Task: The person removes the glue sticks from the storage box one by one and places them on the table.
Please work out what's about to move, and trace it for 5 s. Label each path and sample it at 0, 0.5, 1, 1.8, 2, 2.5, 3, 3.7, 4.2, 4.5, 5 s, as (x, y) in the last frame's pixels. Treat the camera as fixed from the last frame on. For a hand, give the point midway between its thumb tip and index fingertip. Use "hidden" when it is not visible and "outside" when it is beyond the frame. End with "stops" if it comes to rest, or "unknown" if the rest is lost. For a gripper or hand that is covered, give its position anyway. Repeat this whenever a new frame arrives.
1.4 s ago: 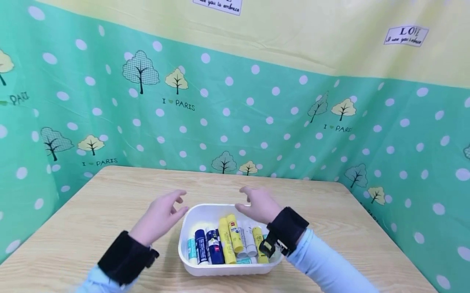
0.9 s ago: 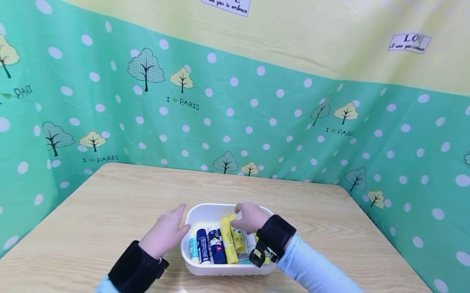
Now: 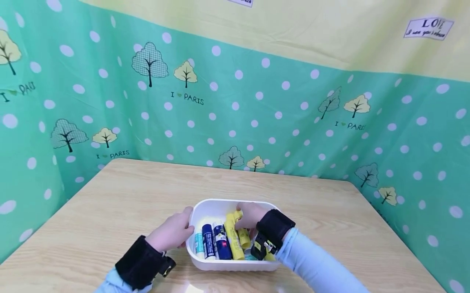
yellow glue stick: (242, 230) (242, 231) (244, 230) (293, 217) (303, 222) (293, 235) (292, 239) (292, 239) (292, 239) (293, 240) (292, 243)
right hand: (232, 221) (231, 223) (232, 222) (289, 206) (299, 212) (288, 225) (283, 228) (285, 229) (286, 228) (289, 226) (291, 215)

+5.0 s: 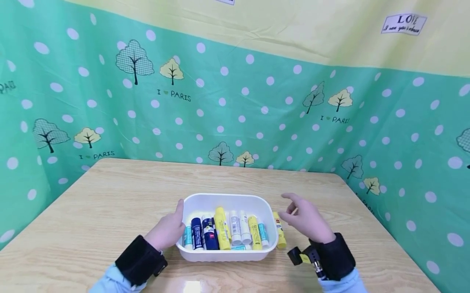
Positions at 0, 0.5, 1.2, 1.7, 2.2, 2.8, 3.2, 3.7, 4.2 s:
yellow glue stick: (222, 229) (222, 229) (222, 231) (221, 231) (221, 229) (225, 220) (247, 208) (284, 208) (293, 221)
right hand: (277, 206) (217, 196) (211, 223) (211, 228) (210, 228) (214, 212) (236, 199) (277, 195) (288, 210)

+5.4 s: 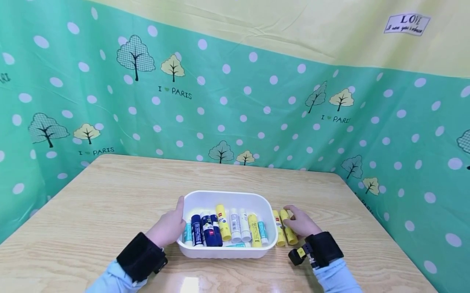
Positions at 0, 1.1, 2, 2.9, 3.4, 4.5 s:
right hand: (282, 216) (282, 218) (285, 216) (254, 192) (200, 193) (198, 228)

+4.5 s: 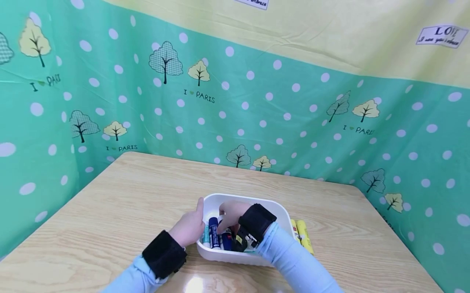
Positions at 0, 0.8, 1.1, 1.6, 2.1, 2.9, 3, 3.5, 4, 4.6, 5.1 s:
navy blue glue stick with white end: (225, 234) (224, 229) (223, 226) (226, 221) (232, 217) (256, 213) (261, 213) (300, 217) (320, 225) (318, 234) (316, 237)
right hand: (215, 229) (213, 223) (211, 219) (213, 212) (218, 205) (244, 203) (250, 203) (291, 204) (314, 213) (312, 224) (310, 226)

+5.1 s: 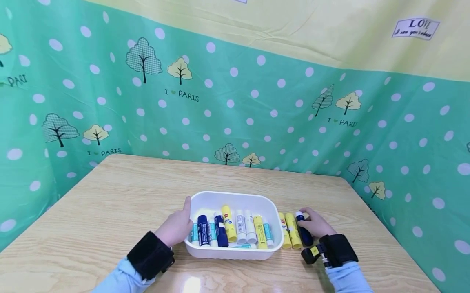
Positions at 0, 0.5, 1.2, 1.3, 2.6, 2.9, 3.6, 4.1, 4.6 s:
right hand: (298, 219) (297, 220) (297, 220) (297, 220) (298, 217) (299, 217) (295, 191) (246, 177) (213, 202)

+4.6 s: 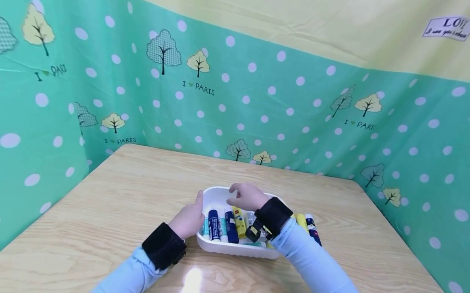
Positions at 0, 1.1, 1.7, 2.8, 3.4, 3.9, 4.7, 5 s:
yellow glue stick: (239, 221) (239, 220) (239, 220) (238, 216) (242, 213) (252, 208) (292, 209) (309, 215)
right hand: (225, 198) (230, 212) (230, 212) (226, 208) (231, 204) (243, 198) (287, 196) (305, 202)

